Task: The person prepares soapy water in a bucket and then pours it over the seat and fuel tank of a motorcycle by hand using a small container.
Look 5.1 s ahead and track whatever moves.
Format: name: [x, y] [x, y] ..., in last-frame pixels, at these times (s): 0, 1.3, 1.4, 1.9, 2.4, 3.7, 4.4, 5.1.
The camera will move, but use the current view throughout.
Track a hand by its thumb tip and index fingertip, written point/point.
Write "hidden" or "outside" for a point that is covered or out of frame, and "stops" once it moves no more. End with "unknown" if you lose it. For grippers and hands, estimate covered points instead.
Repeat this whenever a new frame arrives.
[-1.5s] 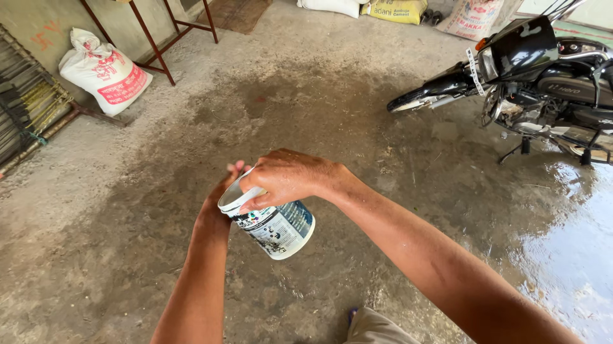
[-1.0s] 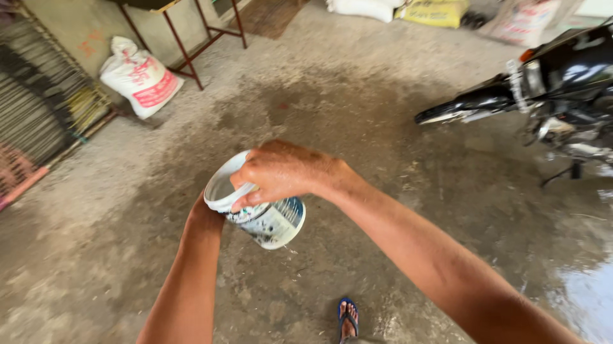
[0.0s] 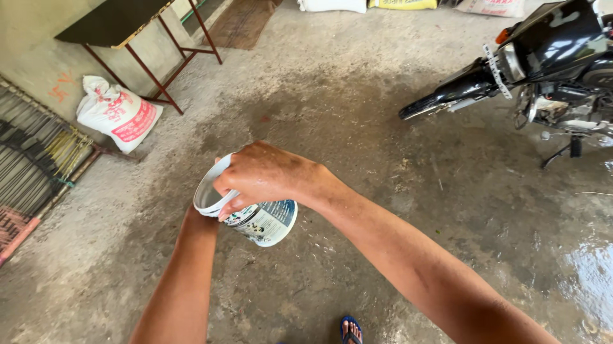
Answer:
small white labeled plastic container: [251, 206] [259, 169] [259, 168] [264, 129] [305, 102] [284, 20] [305, 14] outside
left hand: [249, 181]/[253, 174] [264, 157]/[271, 151] [266, 153]/[272, 146] [270, 111]/[281, 112] [296, 91]/[307, 103] [280, 11]/[295, 22] [307, 20]/[313, 23] [340, 7]/[343, 16]
right hand: [225, 224]/[240, 194] [231, 162]/[248, 149] [230, 156]/[247, 145] [247, 134]/[262, 125] [276, 88]/[285, 82] [264, 11]/[274, 9] [282, 0]/outside outside

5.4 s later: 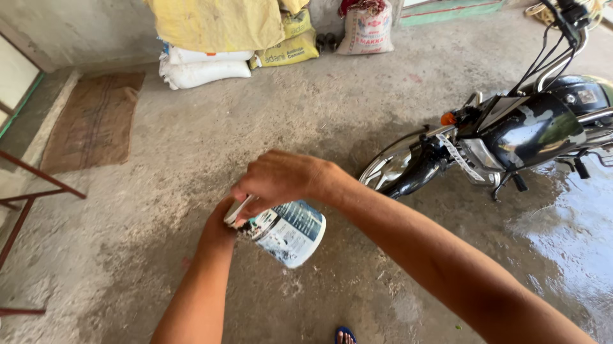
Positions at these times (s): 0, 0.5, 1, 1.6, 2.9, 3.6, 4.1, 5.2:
small white labeled plastic container: [281, 228] [263, 182] [260, 172] [303, 180] [403, 105] [433, 101] [451, 113] [451, 111]
left hand: [270, 184]/[280, 189] [255, 145]/[277, 156] [266, 125]/[283, 134] [303, 143]/[316, 150] [439, 115]/[444, 123] [455, 102]/[469, 113] [459, 113]/[467, 125] [473, 120]/[475, 131]
right hand: [240, 227]/[250, 207] [238, 173]/[246, 159] [236, 151]/[252, 143] [284, 166]/[301, 155] [397, 90]/[413, 92] [431, 80]/[443, 82] [439, 84]/[449, 91] [452, 86]/[468, 97]

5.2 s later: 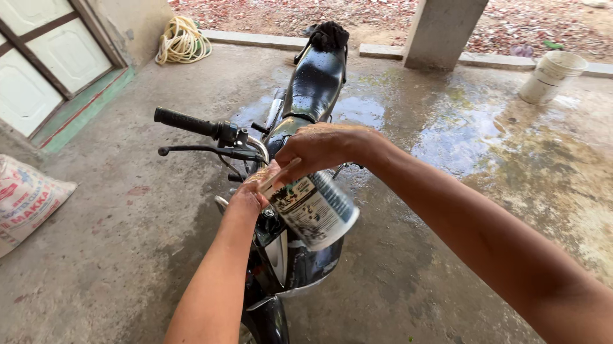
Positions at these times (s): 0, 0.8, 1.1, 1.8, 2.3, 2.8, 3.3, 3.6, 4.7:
small white labeled plastic container: [310, 206] [284, 221] [273, 210] [227, 248] outside outside outside outside [75, 242]
left hand: [266, 157]/[277, 161] [277, 169]/[291, 168] [268, 158]/[282, 156] [188, 257]/[237, 221] outside/[91, 339] outside outside outside [35, 221]/[79, 223]
right hand: [282, 187]/[298, 174] [255, 185]/[266, 177] [267, 211]/[278, 195] [221, 272]/[229, 240] outside outside outside outside [127, 209]/[123, 198]

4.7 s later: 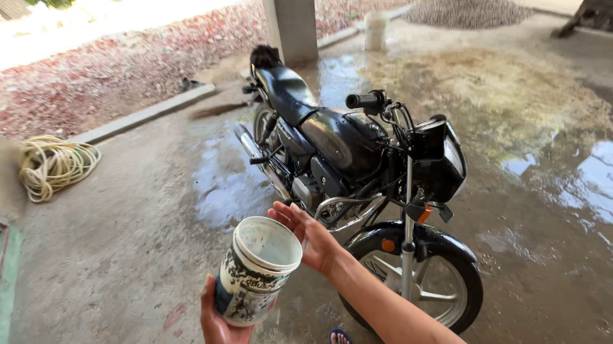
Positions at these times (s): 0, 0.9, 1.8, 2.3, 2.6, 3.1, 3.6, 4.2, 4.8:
small white labeled plastic container: [256, 272] [274, 143] [287, 114] [310, 126] [310, 122] [293, 110] [283, 95] [271, 94] [288, 107]
left hand: [209, 281]/[239, 261] [243, 134]/[270, 138] [261, 100]/[283, 117] [284, 112]/[293, 127] [284, 111]/[303, 124] [265, 102]/[287, 109] [259, 80]/[278, 97] [249, 84]/[270, 95] [267, 95]/[283, 108]
right hand: [295, 204]/[277, 205] [321, 121]/[314, 120] [333, 109]/[328, 109] [339, 111]/[337, 112] [341, 116]/[340, 117] [341, 93]/[336, 95] [327, 98]/[319, 97] [316, 96]/[313, 94] [313, 97]/[308, 95]

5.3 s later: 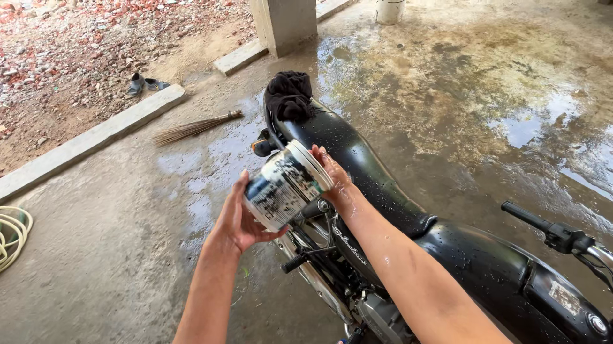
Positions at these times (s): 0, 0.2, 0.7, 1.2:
small white labeled plastic container: [286, 186] [254, 171] [227, 129] [231, 108]
left hand: [243, 172]/[274, 184] [211, 157]/[245, 169] [192, 102]/[199, 113] [197, 79]/[209, 92]
right hand: [326, 148]/[318, 146] [313, 148]/[310, 149] [276, 111]/[269, 108] [277, 100]/[267, 92]

